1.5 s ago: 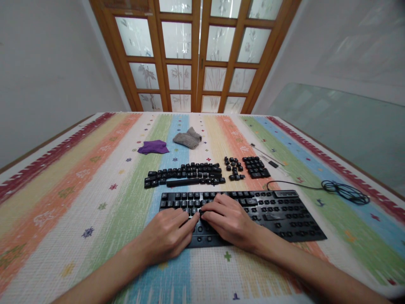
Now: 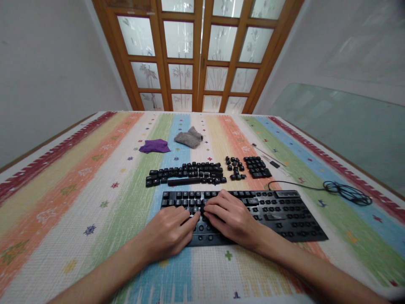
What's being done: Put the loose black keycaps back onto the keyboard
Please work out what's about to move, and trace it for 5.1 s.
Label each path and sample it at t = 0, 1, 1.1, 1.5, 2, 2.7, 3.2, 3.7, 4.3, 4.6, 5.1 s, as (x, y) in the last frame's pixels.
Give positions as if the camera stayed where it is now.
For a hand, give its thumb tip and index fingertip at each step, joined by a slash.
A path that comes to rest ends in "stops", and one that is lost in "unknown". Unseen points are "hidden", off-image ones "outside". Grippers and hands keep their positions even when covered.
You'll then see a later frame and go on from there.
black keycap: (185, 165) (185, 165) (185, 165) (185, 165) (185, 165) (185, 165) (185, 165) (185, 165) (183, 164) (180, 163) (193, 175)
left hand: (193, 226)/(200, 217) (193, 225)/(203, 212) (194, 225)/(202, 211) (193, 225)/(202, 211) (199, 229)/(205, 215) stops
right hand: (207, 212)/(204, 216) (206, 212)/(204, 216) (206, 212)/(203, 213) (207, 215)/(206, 219) (206, 216)/(206, 220) (204, 217)/(208, 223) (206, 187)/(209, 194) (190, 161)/(188, 164) (185, 163)/(184, 167) (183, 164)/(180, 166) (198, 177)/(196, 176)

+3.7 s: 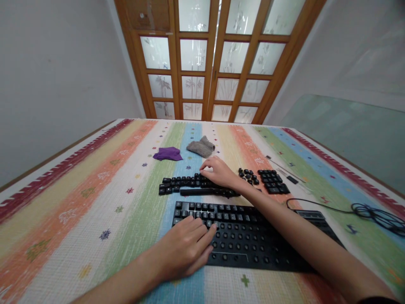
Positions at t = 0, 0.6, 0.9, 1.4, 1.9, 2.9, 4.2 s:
black keycap: (197, 176) (197, 175) (194, 173) (210, 188) (229, 224) (229, 229) (229, 229)
left hand: (212, 247)/(218, 229) (213, 248)/(218, 230) (212, 249)/(218, 230) (213, 248)/(218, 229) (212, 245)/(219, 229) (214, 247)/(220, 235) (213, 246)/(221, 237)
right hand: (203, 171)/(201, 173) (197, 172)/(196, 176) (195, 174)/(193, 175) (212, 188)/(210, 187) (230, 224)/(226, 221) (226, 230)/(221, 233) (229, 227)/(226, 233)

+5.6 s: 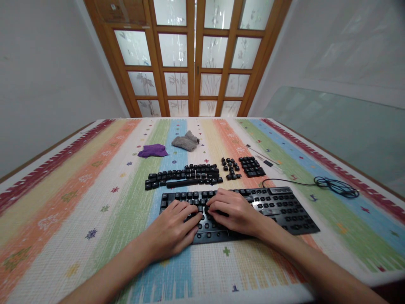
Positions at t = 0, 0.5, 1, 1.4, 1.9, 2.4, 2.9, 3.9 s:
right hand: (211, 210)/(211, 216) (210, 210)/(211, 216) (210, 211)/(211, 217) (210, 211)/(211, 215) (209, 209)/(210, 213) (209, 211)/(210, 215) (209, 211)/(213, 219) (210, 220)/(202, 212)

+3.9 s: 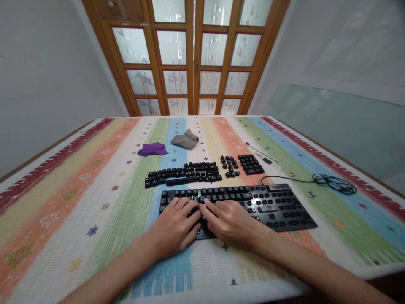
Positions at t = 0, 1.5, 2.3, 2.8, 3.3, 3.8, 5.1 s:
black keycap: (186, 165) (186, 164) (181, 159) (213, 194) (213, 202) stops
left hand: (199, 222)/(202, 215) (201, 235)/(205, 217) (197, 218)/(205, 208) (207, 202)/(211, 197) (209, 206)/(210, 204) (209, 206)/(212, 204) (210, 206)/(209, 208)
right hand: (209, 216)/(201, 208) (187, 163)/(185, 165) (182, 161)/(179, 160) (216, 197)/(214, 197) (216, 205)/(212, 208) (220, 208)/(211, 208) (218, 207)/(215, 211)

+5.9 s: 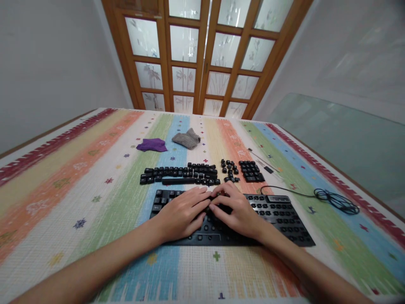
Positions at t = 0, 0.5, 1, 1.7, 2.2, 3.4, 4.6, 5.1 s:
black keycap: (190, 165) (190, 165) (188, 165) (209, 187) (213, 206) stops
right hand: (212, 208)/(210, 212) (194, 164)/(194, 166) (189, 163)/(187, 165) (213, 189)/(209, 186) (219, 210)/(213, 206) stops

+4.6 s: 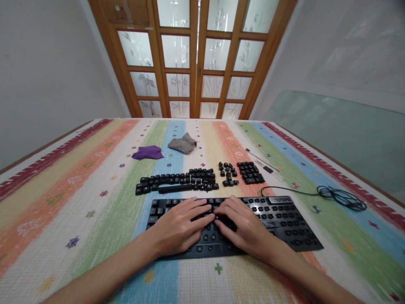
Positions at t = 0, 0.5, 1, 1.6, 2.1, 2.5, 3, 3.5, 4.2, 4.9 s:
left hand: (200, 227)/(215, 218) (200, 227)/(215, 219) (199, 226)/(215, 219) (199, 227)/(216, 219) (198, 227)/(215, 218) (197, 227)/(215, 219) (199, 227)/(216, 218) (199, 227)/(216, 219) (209, 222)/(215, 218) (210, 221)/(215, 218)

